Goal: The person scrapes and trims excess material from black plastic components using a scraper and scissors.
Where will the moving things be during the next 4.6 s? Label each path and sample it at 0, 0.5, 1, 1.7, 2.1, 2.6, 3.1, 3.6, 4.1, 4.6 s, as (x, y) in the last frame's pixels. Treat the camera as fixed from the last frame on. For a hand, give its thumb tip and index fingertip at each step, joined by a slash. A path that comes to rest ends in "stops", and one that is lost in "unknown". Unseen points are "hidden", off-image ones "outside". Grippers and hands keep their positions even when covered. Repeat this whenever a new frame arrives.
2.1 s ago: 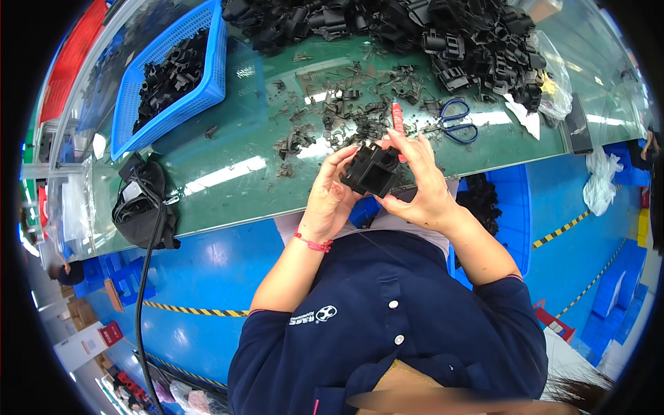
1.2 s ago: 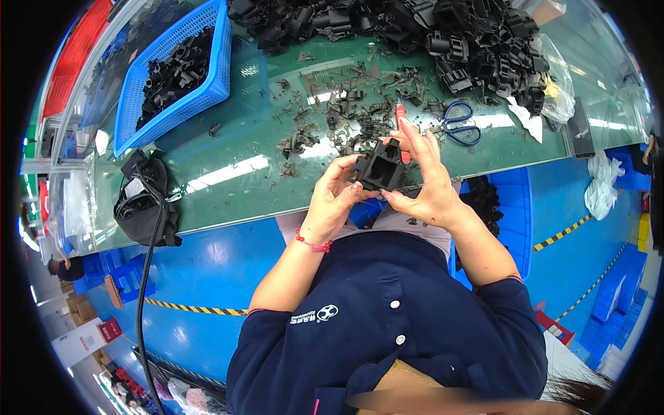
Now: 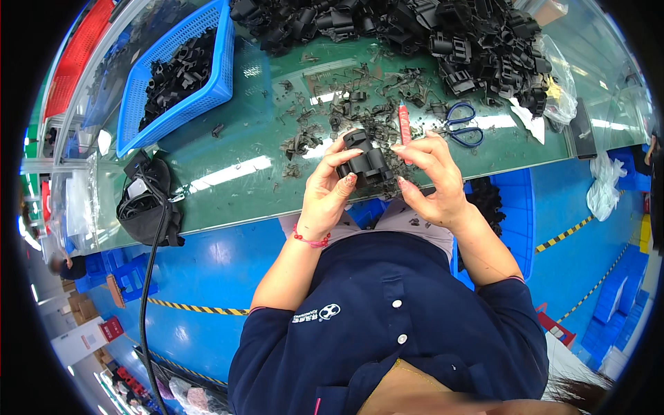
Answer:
black plastic component: (364, 158) (373, 170) (370, 165) (366, 161) (370, 161) (358, 159) (361, 161) (367, 161) (234, 65) (208, 70)
left hand: (355, 176)/(356, 152) (373, 194)/(359, 146) (364, 179)/(358, 147) (371, 189)/(368, 151) (367, 188)/(375, 153) (359, 174)/(355, 144) (362, 179)/(358, 146) (365, 185)/(373, 151) (226, 67)/(224, 62) (198, 55)/(204, 45)
right hand: (403, 182)/(397, 151) (399, 169)/(405, 157) (394, 166)/(400, 151) (402, 168)/(395, 160) (402, 165)/(402, 161) (408, 135)/(401, 133) (397, 153)/(392, 152) (396, 170)/(395, 164) (430, 125)/(427, 121) (438, 140)/(435, 139)

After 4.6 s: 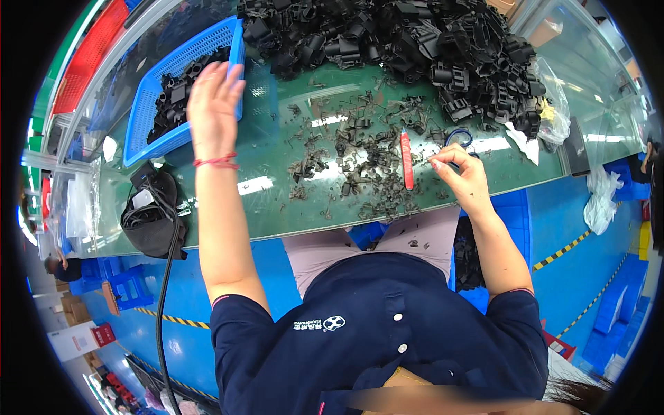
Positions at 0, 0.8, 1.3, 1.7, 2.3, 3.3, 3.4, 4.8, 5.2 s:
black plastic component: (221, 91) (186, 97) stops
black plastic component: hidden (287, 68) (296, 136) (344, 138) (354, 223) (350, 169) (346, 168) (364, 193) (364, 193)
black plastic component: hidden hidden (281, 96) (320, 118) (284, 126) (261, 154) stops
red-handled scraper knife: (407, 159) (407, 159) (407, 159) (407, 159) (407, 159) (407, 159) (407, 159) (435, 161) (423, 166)
left hand: (211, 75)/(217, 66) (292, 68)/(274, 70) (298, 131)/(291, 133) (310, 151)/(309, 137) (274, 116)/(278, 109) (362, 184)/(348, 155) (349, 174)/(339, 154) (373, 209)/(357, 163) (373, 206)/(356, 162)
right hand: (436, 166)/(434, 164) (439, 178)/(442, 178) (368, 178)/(365, 131) (332, 156)/(333, 124) (357, 242)/(337, 222) (391, 203)/(381, 174) (392, 199)/(383, 174) (400, 168)/(394, 157) (390, 183)/(385, 175)

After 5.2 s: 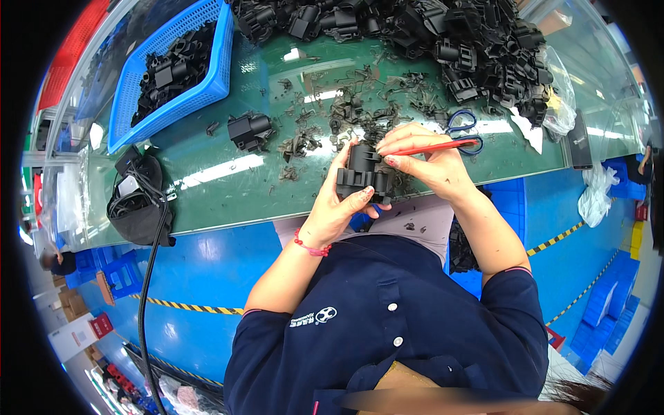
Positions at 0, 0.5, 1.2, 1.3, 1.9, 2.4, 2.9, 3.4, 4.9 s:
black plastic component: (362, 174) (363, 171) (340, 147) (340, 147) (354, 160) (381, 175) (358, 154) (356, 153) (370, 150)
red-handled scraper knife: (427, 148) (446, 123) (422, 140) (422, 141) (428, 179) (451, 131) (432, 137) (421, 162) (439, 136)
left hand: (372, 190)/(353, 140) (376, 187)/(353, 140) (341, 163)/(317, 124) (342, 163)/(316, 124) (312, 150)/(331, 128) (364, 188)/(376, 157) (347, 161)/(358, 141) (350, 162)/(353, 142) (372, 163)/(353, 129)
right hand: (392, 165)/(385, 155) (408, 126)/(401, 121) (388, 154)/(381, 145) (387, 156)/(381, 146) (396, 155)/(389, 148) (413, 129)/(404, 122) (397, 149)/(390, 140) (391, 159)/(385, 151) (413, 144)/(403, 137)

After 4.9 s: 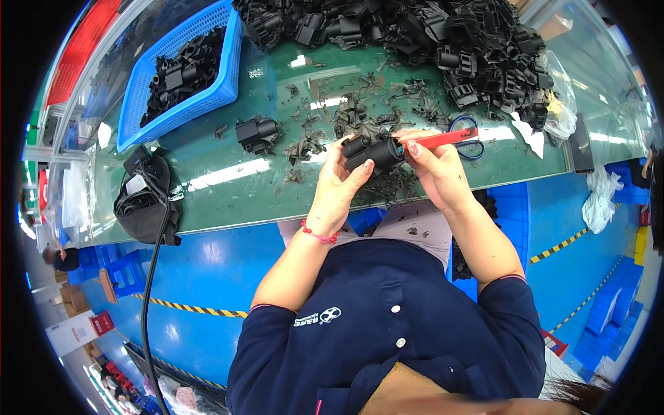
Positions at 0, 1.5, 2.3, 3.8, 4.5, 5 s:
black plastic component: (372, 154) (365, 174) (345, 168) (360, 160) (370, 170) (362, 168)
red-handled scraper knife: (438, 140) (469, 141) (500, 118) (490, 137) (439, 163) (439, 156)
left hand: (374, 166)/(356, 134) (374, 181)/(348, 155) (316, 162)/(330, 143) (353, 169)/(357, 150) (361, 190)/(358, 147) (382, 195)/(365, 149)
right hand: (413, 148)/(404, 141) (445, 118)/(439, 109) (472, 107)/(464, 93) (454, 129)/(442, 120) (401, 170)/(392, 162) (398, 166)/(391, 156)

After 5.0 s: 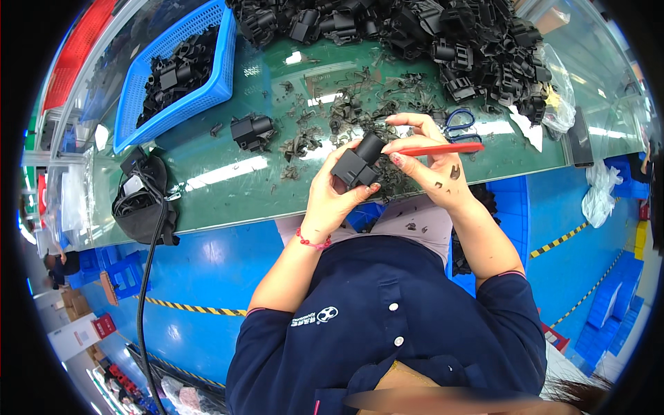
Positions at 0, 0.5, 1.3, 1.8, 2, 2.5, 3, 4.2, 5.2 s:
black plastic component: (358, 163) (366, 175) (354, 165) (354, 170) (361, 168) (373, 173) (374, 173) (363, 164) (358, 164)
red-handled scraper knife: (436, 149) (431, 151) (454, 136) (424, 153) (430, 148) (434, 137) (424, 152) (423, 130) (418, 136)
left hand: (379, 191)/(361, 144) (382, 197)/(369, 148) (371, 192)/(350, 147) (376, 182)/(355, 144) (370, 181)/(359, 145) (370, 191)/(363, 152) (375, 193)/(362, 155) (358, 173)/(350, 144) (351, 169)/(345, 148)
right hand: (394, 161)/(387, 150) (391, 176)/(385, 168) (414, 129)/(410, 118) (383, 171)/(372, 163) (390, 162)/(381, 153) (396, 152)/(383, 144) (391, 163)/(382, 152) (385, 149)/(375, 141) (382, 154)/(373, 145)

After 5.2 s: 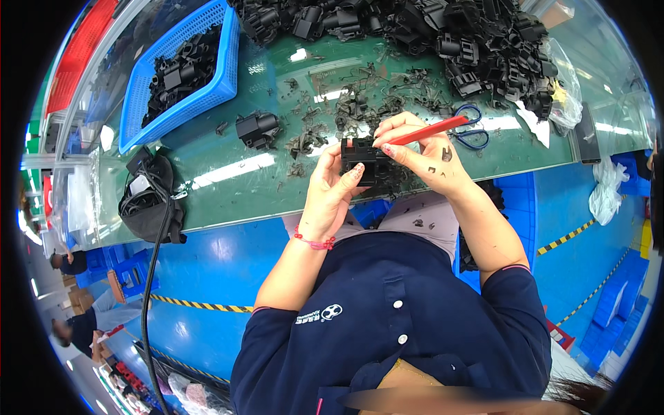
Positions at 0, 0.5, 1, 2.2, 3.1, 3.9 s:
black plastic component: (364, 161) (367, 166) (362, 157) (360, 155) (356, 146) (357, 156)
red-handled scraper knife: (424, 133) (415, 167) (433, 125) (431, 128) (441, 134) (432, 133)
left hand: (357, 166)/(351, 145) (362, 166)/(362, 150) (364, 170)/(348, 143) (349, 161)/(353, 139) (351, 165)/(342, 137) (372, 170)/(350, 141)
right hand: (388, 150)/(379, 142) (387, 155)/(379, 149) (397, 143)/(388, 137) (394, 147)/(382, 139) (401, 147)/(393, 136) (396, 149)/(387, 142)

